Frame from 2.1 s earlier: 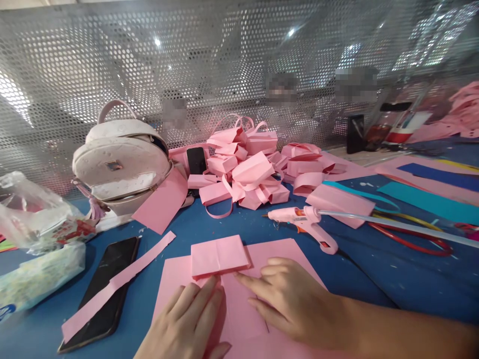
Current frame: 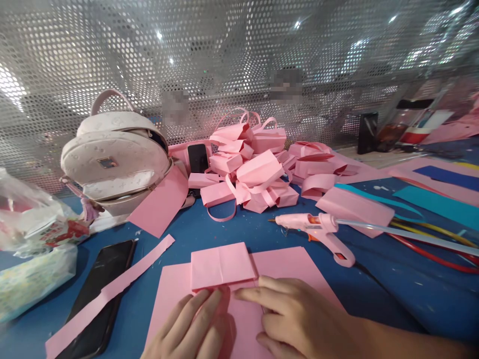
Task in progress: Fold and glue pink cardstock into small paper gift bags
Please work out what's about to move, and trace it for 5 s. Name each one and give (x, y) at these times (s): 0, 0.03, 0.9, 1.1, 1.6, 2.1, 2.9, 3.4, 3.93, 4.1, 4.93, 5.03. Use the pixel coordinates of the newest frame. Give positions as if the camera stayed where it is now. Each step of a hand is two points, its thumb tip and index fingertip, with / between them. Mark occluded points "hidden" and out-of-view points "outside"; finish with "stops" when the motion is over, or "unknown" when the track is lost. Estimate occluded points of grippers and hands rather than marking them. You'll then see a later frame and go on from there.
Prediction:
left hand: (215, 337)/(221, 317) (215, 338)/(220, 315) (215, 338)/(223, 309) (214, 342)/(222, 310) (219, 347)/(221, 306) (218, 340)/(224, 310) (212, 331)/(224, 310) (213, 334)/(225, 311) (216, 338)/(230, 323) (211, 341)/(226, 331) unknown
right hand: (256, 334)/(258, 335) (257, 335)/(259, 337) (257, 334)/(257, 336) (257, 334)/(257, 335) (257, 335)/(264, 339) (255, 334)/(257, 338) (255, 335)/(257, 339) (257, 334)/(260, 338) (258, 323)/(258, 331) (260, 316)/(256, 320) (257, 286)/(243, 300) (258, 285)/(243, 299)

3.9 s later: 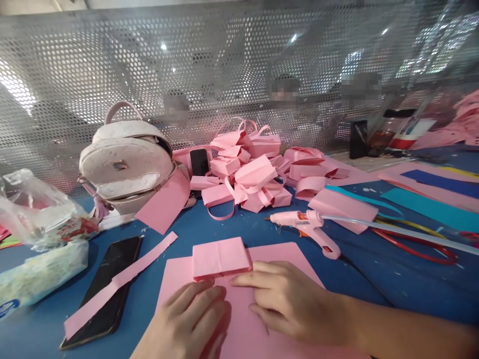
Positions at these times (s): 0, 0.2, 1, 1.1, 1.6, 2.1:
right hand: (252, 305)/(252, 313) (253, 298)/(251, 304) (251, 273)/(240, 285) (252, 271)/(239, 284) (248, 266)/(245, 284) (248, 270)/(245, 289)

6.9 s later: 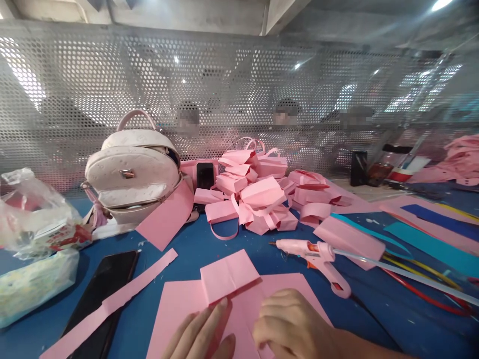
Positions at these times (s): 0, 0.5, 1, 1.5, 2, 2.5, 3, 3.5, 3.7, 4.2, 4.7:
pink folded paper bag with flap: (232, 286) (236, 296) (240, 308) (236, 298) (233, 288) (233, 289) (233, 291) (233, 293) (233, 293) (232, 292) (232, 288)
right hand: (270, 325)/(262, 352) (263, 318)/(287, 323) unknown

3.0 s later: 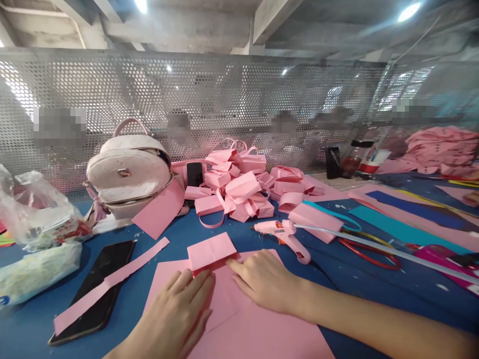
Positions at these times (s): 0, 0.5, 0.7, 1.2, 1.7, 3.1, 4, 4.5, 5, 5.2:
pink folded paper bag with flap: (215, 262) (215, 264) (215, 264) (214, 263) (214, 260) (214, 263) (216, 263) (217, 269) (216, 272) (218, 274)
left hand: (205, 302)/(217, 277) (203, 304)/(217, 280) (203, 304)/(218, 278) (200, 301)/(218, 276) (204, 299)/(209, 271) (209, 310)/(215, 272) (210, 313)/(208, 268) (207, 312)/(209, 281) (193, 275)/(194, 243) (190, 273)/(192, 243)
right hand: (235, 275)/(232, 270) (230, 275)/(237, 269) (228, 280)/(238, 267) (230, 283)/(230, 266) (229, 293)/(220, 266) (234, 287)/(219, 272) (231, 280)/(237, 275) (235, 281)/(219, 276) (232, 268)/(229, 254) (235, 267)/(223, 241)

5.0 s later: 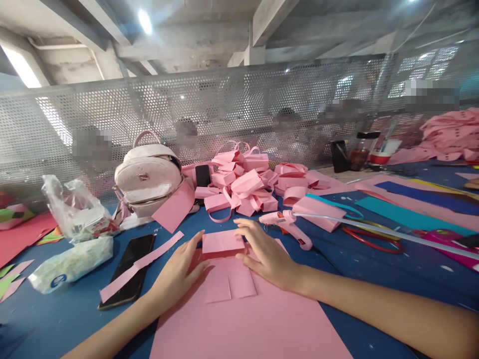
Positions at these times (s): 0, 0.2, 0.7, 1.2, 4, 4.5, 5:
pink folded paper bag with flap: (225, 255) (227, 258) (231, 258) (229, 244) (205, 225) (206, 229) (211, 232)
left hand: (205, 259)/(205, 233) (203, 256)/(204, 233) (197, 246)/(206, 239) (211, 258)/(217, 250) (190, 239)/(196, 241) (192, 242)/(198, 244) (194, 245)/(197, 254)
right hand: (239, 251)/(235, 240) (242, 252)/(230, 230) (242, 233)/(234, 238) (248, 227)/(236, 242) (268, 247)/(252, 277) unknown

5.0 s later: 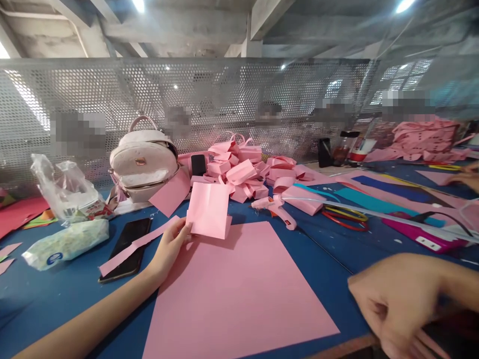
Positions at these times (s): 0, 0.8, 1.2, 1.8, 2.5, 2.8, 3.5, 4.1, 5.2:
pink folded paper bag with flap: (209, 211) (201, 243) (196, 233) (220, 234) (221, 249) (226, 255) (223, 258) (228, 236) (219, 223)
left hand: (193, 222)/(195, 231) (203, 224)/(214, 231) (204, 223)/(215, 224) (208, 230)/(212, 232) (218, 244)/(216, 242) (220, 248)/(217, 245) unknown
right hand: (372, 349)/outside (210, 236)/(202, 212) (208, 232)/(201, 217) (232, 225)/(225, 222) (227, 242)/(234, 238) (231, 245)/(237, 240) (234, 251)/(231, 245) (232, 245)/(223, 238) (233, 219)/(240, 220)

